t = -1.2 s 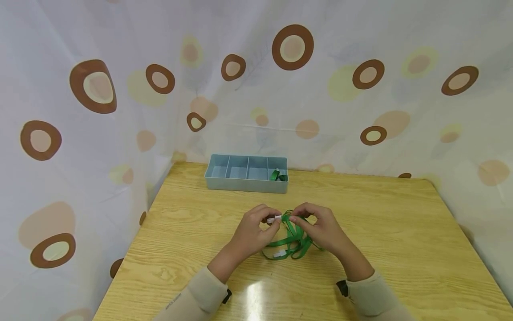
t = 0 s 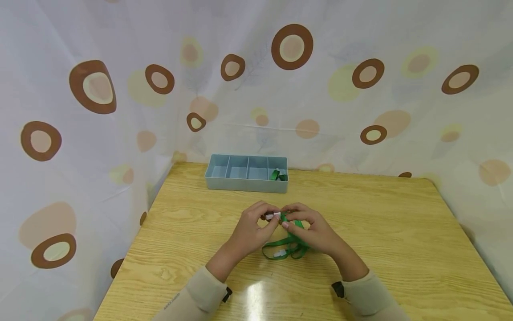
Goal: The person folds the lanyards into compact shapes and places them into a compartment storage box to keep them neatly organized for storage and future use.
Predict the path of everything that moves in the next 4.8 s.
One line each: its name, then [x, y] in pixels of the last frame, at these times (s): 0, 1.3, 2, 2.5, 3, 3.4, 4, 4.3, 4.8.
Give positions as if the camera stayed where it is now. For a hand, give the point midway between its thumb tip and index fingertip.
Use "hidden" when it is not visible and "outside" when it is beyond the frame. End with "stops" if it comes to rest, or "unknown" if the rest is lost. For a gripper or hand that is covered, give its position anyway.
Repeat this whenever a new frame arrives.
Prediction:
green lanyard with white clip: [296, 232] [303, 216] [294, 204] [290, 204] [290, 205] [289, 208] [294, 216] [293, 225] [288, 232]
left hand: [285, 213] [264, 198] [236, 189] [226, 188] [225, 191] [223, 191] [234, 193] [246, 194] [264, 200]
right hand: [288, 223] [314, 217] [346, 214] [361, 216] [372, 216] [373, 214] [371, 205] [357, 200] [324, 197]

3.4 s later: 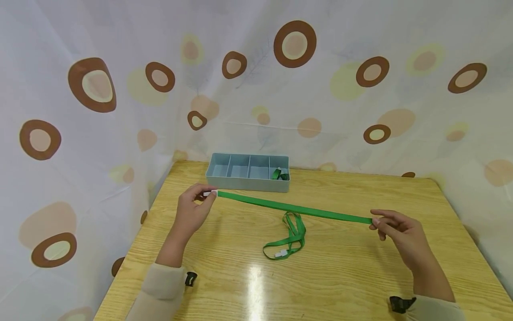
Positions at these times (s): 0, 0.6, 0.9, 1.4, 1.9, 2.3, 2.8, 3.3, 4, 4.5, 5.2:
green lanyard with white clip: [291, 208] [296, 216] [295, 225] [290, 232] [283, 232] [281, 230] [285, 228] [284, 229] [277, 219] [272, 211] [270, 201]
left hand: [224, 191] [235, 193] [247, 194] [266, 200] [282, 207] [285, 210] [290, 215] [287, 214] [278, 204] [262, 194] [249, 188]
right hand: [376, 215] [374, 205] [360, 200] [327, 197] [298, 207] [292, 211] [290, 201] [291, 199] [282, 223] [291, 227] [308, 214]

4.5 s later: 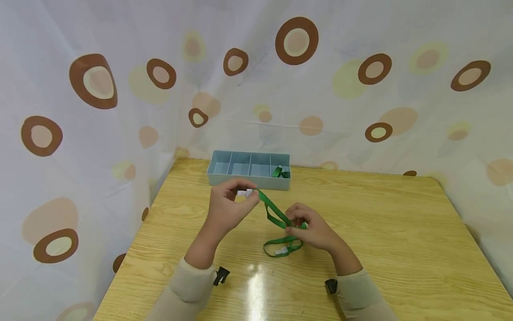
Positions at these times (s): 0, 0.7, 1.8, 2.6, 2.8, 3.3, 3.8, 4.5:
green lanyard with white clip: [273, 209] [271, 199] [276, 212] [278, 222] [278, 221] [279, 221] [280, 220] [283, 220]
left hand: [263, 192] [250, 186] [256, 198] [278, 209] [284, 212] [287, 213] stops
right hand: [291, 225] [308, 213] [315, 207] [293, 210] [289, 211] [288, 210] [290, 206] [288, 213]

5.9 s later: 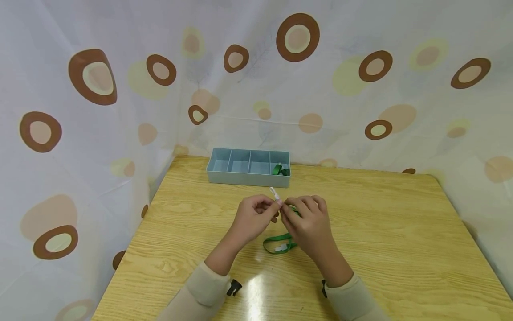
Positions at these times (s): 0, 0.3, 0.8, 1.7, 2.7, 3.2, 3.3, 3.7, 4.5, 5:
green lanyard with white clip: [284, 207] [282, 206] [280, 209] [279, 206] [275, 209] [274, 208] [273, 208] [274, 208] [278, 211] [281, 209]
left hand: [286, 204] [285, 205] [282, 201] [275, 195] [270, 190] [274, 191] [273, 190] [272, 190] [279, 198] [283, 202]
right hand: [286, 205] [286, 207] [288, 208] [297, 214] [292, 220] [285, 220] [285, 221] [287, 222] [290, 228] [289, 219]

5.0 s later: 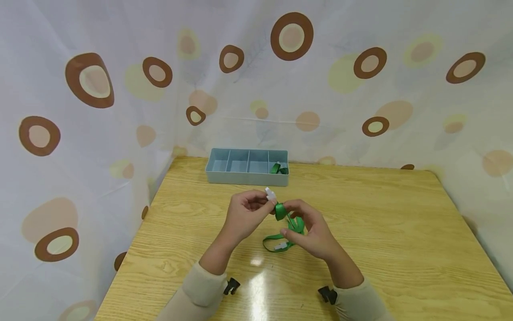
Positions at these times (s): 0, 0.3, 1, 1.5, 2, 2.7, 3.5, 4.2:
green lanyard with white clip: [278, 208] [279, 209] [278, 215] [278, 216] [272, 212] [264, 210] [261, 212] [256, 176]
left hand: [280, 200] [282, 202] [285, 215] [286, 217] [276, 209] [268, 206] [266, 208] [262, 175]
right hand: [286, 217] [285, 216] [286, 218] [287, 217] [288, 212] [290, 183] [289, 177] [290, 177]

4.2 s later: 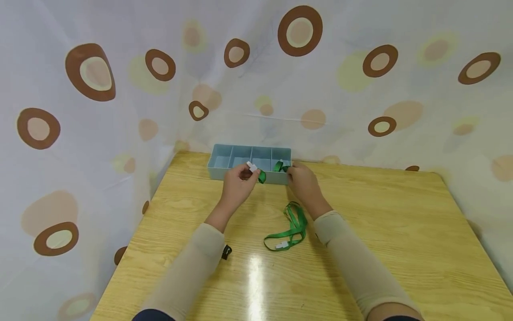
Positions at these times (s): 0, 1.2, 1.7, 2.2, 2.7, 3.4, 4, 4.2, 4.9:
green lanyard with white clip: [260, 175] [258, 163] stops
left hand: [265, 173] [270, 164] [283, 193] [289, 227] [291, 236] [291, 241] [289, 240] [288, 235] [291, 210]
right hand: [294, 176] [293, 176] [294, 181] [291, 199] [287, 207] [290, 209] stops

